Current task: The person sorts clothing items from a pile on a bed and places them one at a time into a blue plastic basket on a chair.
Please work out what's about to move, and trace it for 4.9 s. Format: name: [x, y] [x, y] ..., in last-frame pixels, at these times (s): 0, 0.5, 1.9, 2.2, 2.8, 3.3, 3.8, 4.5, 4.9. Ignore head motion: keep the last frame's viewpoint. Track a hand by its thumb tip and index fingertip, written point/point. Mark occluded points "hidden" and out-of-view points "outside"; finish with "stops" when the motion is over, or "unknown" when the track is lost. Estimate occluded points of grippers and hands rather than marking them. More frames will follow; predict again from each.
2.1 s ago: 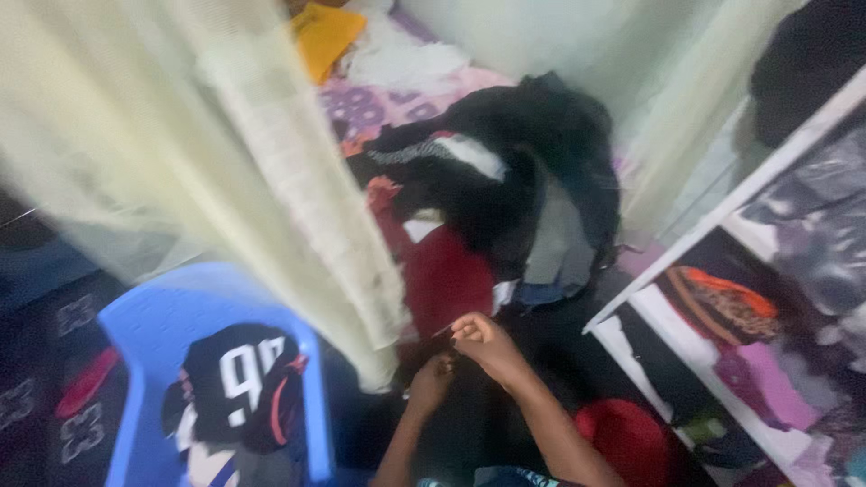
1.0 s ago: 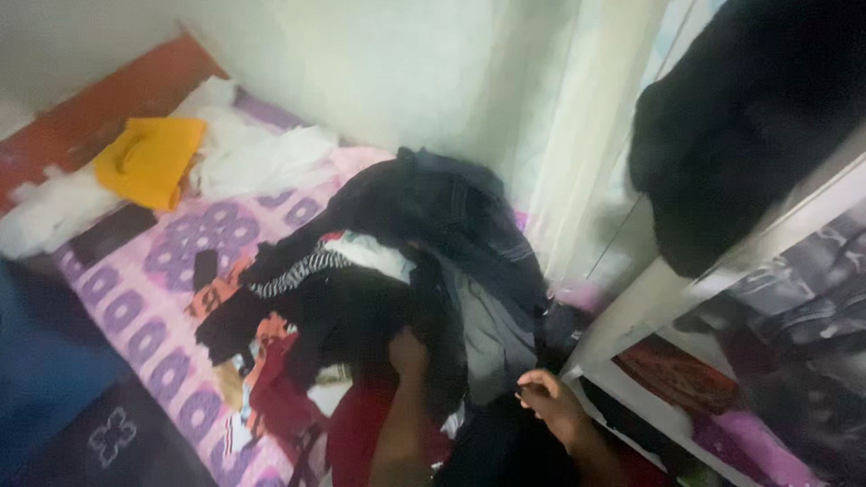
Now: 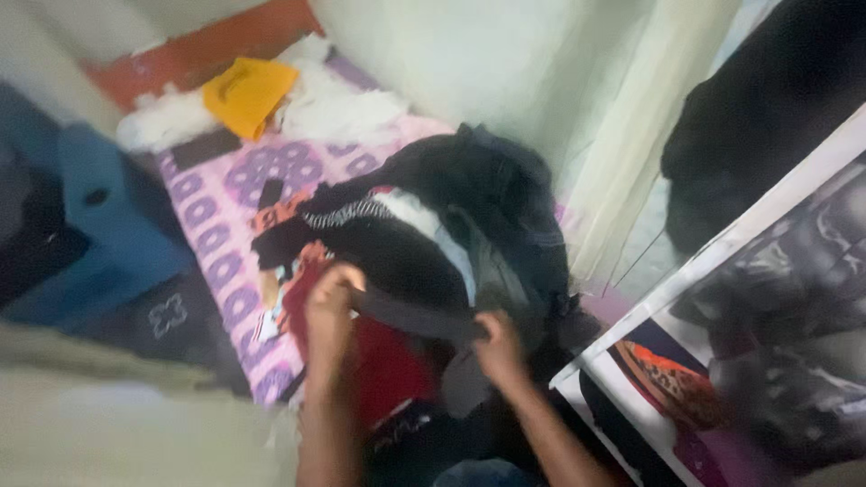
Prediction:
black T-shirt with reddish lettering: [419, 331] outside outside outside outside stops
plain black garment: hidden hidden hidden hidden [414, 282] [414, 282] [414, 282] [448, 295] [483, 296]
left hand: [351, 285]/[361, 289] [196, 470]/[206, 454] outside outside [398, 481]/[399, 470] [433, 370]/[429, 361] [414, 306]/[410, 300] [439, 254]/[429, 236] [446, 325]/[449, 277]
right hand: [477, 342]/[482, 315] [486, 367]/[480, 353] [344, 425]/[346, 418] [364, 431]/[363, 427] [481, 414]/[473, 407] [527, 359]/[519, 355] [523, 313]/[515, 311] [436, 289]/[449, 276] [494, 269]/[472, 270]

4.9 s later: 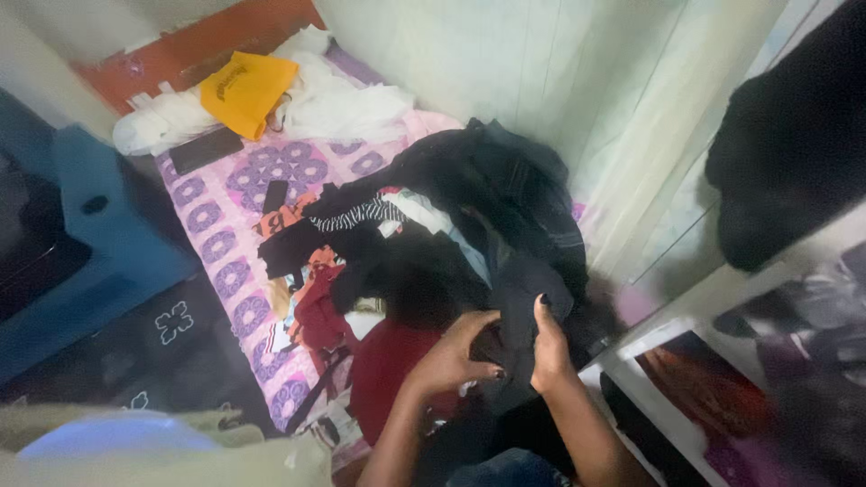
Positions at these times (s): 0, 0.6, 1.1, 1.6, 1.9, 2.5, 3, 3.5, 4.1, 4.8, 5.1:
plain black garment: [521, 318] [536, 409] [424, 470] outside outside outside outside outside stops
black T-shirt with green print: hidden hidden hidden hidden hidden hidden hidden [431, 276] [431, 276] [431, 276] [439, 249]
left hand: [492, 363]/[494, 309] [478, 435]/[491, 410] outside outside outside outside outside outside [486, 467]/[479, 441] [438, 285]/[434, 271] [439, 257]/[433, 252]
right hand: [542, 299]/[514, 295] [573, 456]/[569, 399] [523, 463]/[517, 442] outside/[361, 469] outside outside outside outside [537, 433]/[534, 417] [556, 291]/[551, 290] [529, 276]/[530, 275]

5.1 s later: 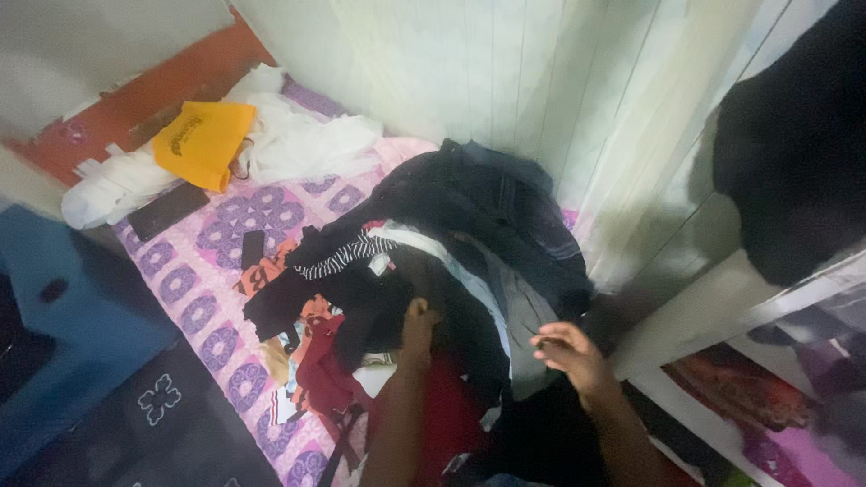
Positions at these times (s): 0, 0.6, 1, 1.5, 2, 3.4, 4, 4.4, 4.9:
black T-shirt with green print: [433, 298] [506, 400] outside outside outside outside outside stops
left hand: [436, 317]/[429, 311] outside/[482, 393] outside outside outside outside outside outside outside
right hand: [543, 337]/[542, 331] [570, 408]/[562, 397] outside/[769, 477] outside outside outside outside outside outside/[591, 474]

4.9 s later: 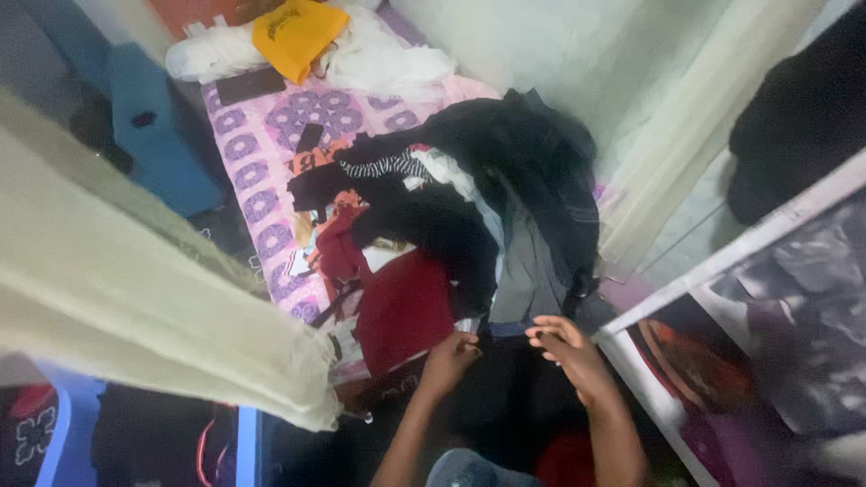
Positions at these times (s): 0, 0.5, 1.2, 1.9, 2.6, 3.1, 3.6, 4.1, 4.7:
black garment with white tag: [440, 233] [440, 233] [459, 169] [390, 313] [392, 437] outside outside outside outside
left hand: [475, 351]/[473, 340] [424, 242]/[428, 252] [431, 135]/[435, 124] [286, 276]/[293, 255] [347, 478]/[352, 413] outside/[230, 477] outside outside outside
right hand: [543, 332]/[537, 321] [530, 259]/[526, 256] [506, 249]/[520, 232] [463, 337]/[454, 326] [421, 358]/[403, 360] [317, 440]/[316, 438] outside outside/[149, 482] [226, 472]/[213, 430]

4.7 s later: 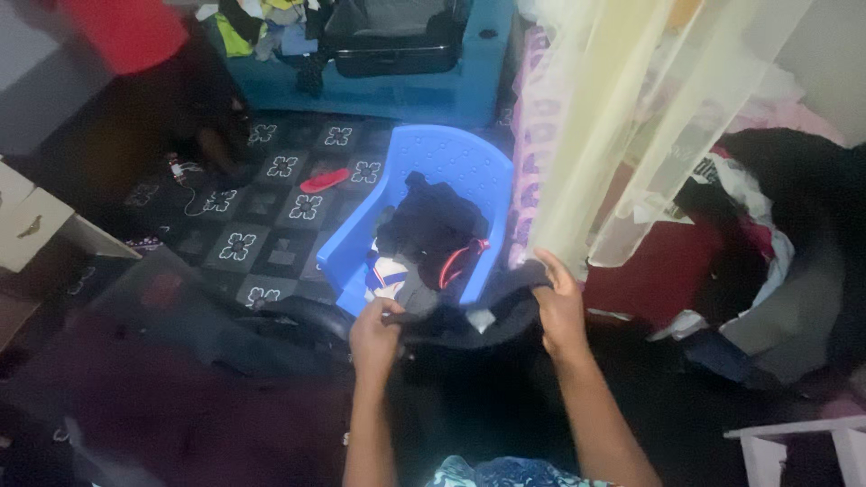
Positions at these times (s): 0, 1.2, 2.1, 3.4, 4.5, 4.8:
black garment with white tag: [471, 345] [120, 300] hidden hidden hidden hidden
small black garment: [735, 257] [735, 257] [735, 257] [735, 257] outside [862, 193]
left hand: [392, 327]/[395, 311] [138, 304]/[62, 323] [473, 355]/[463, 345] [696, 287]/[680, 289] [860, 164]/[865, 141] [846, 172]/[858, 145]
right hand: [532, 282]/[536, 249] [412, 308]/[403, 284] [566, 305]/[557, 297] outside/[854, 318] [785, 249]/[841, 232] [794, 262]/[799, 246]

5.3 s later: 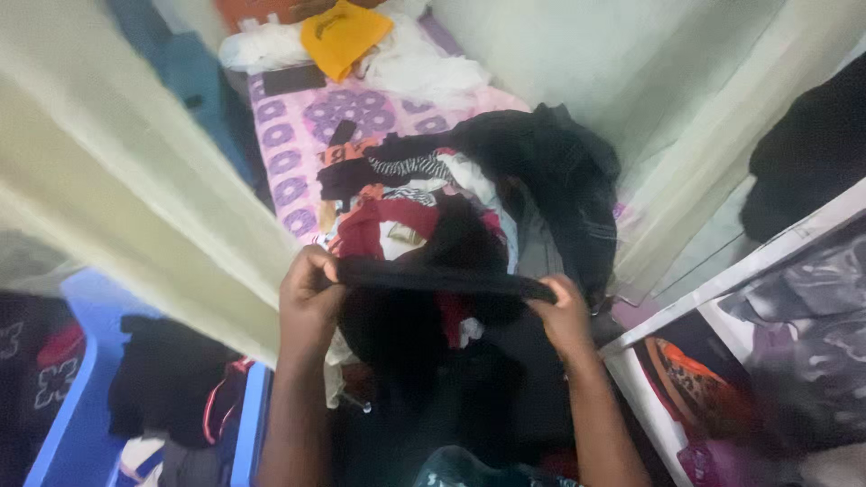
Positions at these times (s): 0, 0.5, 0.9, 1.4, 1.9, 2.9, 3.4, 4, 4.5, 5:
small black garment: [440, 298] [404, 364] [331, 423] [253, 437] outside hidden hidden outside outside outside
left hand: [347, 292]/[335, 277] [320, 386]/[307, 379] [339, 480]/[344, 423] outside outside [325, 443]/[299, 415] [352, 422]/[333, 403] outside outside outside
right hand: [527, 304]/[533, 290] [436, 353]/[431, 315] [315, 418]/[298, 401] [278, 371]/[282, 350] [192, 452]/[191, 434] [366, 364]/[365, 354] [410, 355]/[406, 350] [245, 419]/[241, 416] outside/[122, 480] outside

